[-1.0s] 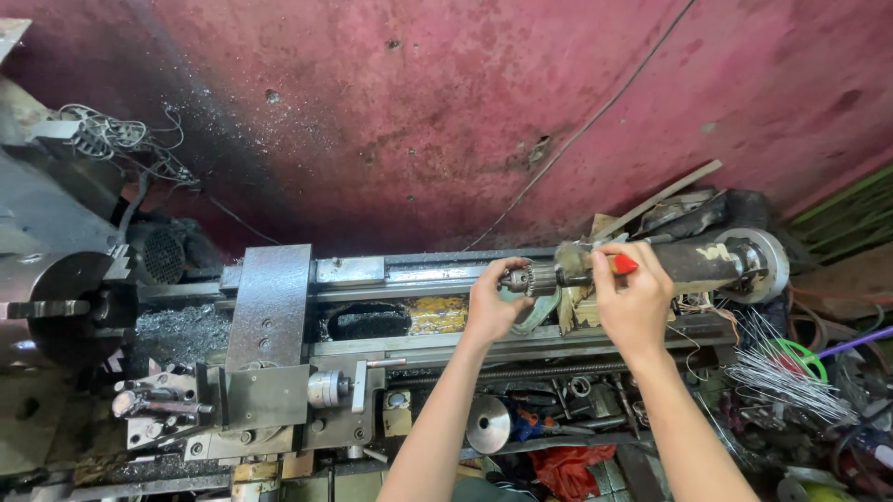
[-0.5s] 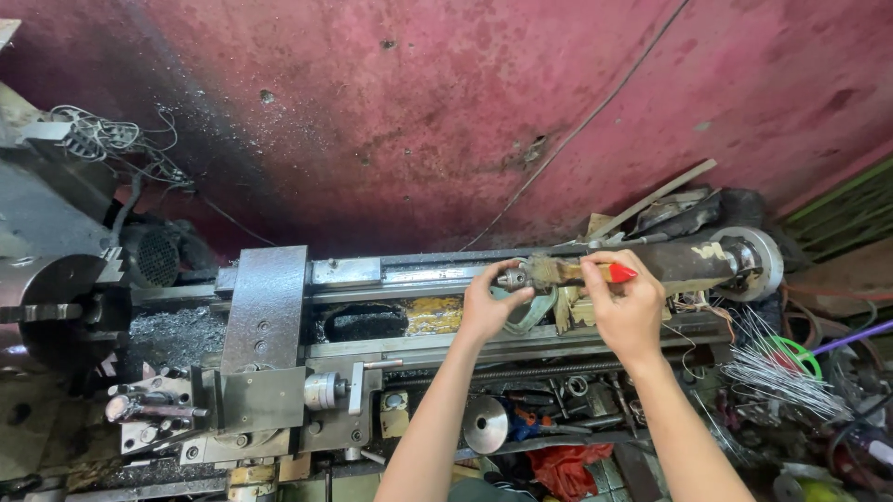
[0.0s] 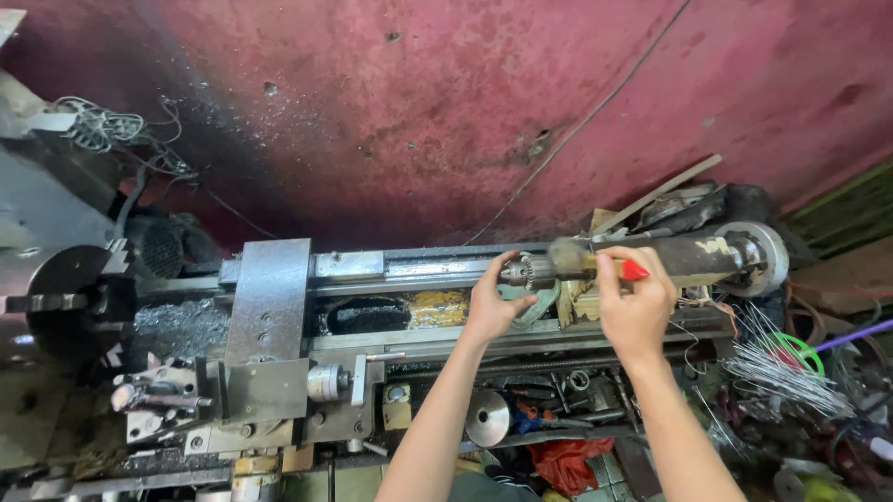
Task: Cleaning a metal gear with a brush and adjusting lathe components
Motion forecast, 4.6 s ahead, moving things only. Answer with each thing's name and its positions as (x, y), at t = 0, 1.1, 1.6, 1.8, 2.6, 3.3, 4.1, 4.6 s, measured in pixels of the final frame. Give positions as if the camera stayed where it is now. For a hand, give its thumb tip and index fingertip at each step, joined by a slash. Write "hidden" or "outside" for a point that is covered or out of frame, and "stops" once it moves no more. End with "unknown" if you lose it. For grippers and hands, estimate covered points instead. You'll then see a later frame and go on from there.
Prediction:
paintbrush with red-tipped handle: (596, 262) (605, 291) (580, 299) (609, 295) (605, 295) (589, 305) (604, 298) (597, 290)
right hand: (602, 255)/(602, 257) (616, 290)/(613, 291) (587, 300)/(586, 301) (611, 296)/(611, 297) (608, 297)/(608, 299) (590, 303)/(590, 305) (611, 295)/(609, 296) (609, 287)/(609, 286)

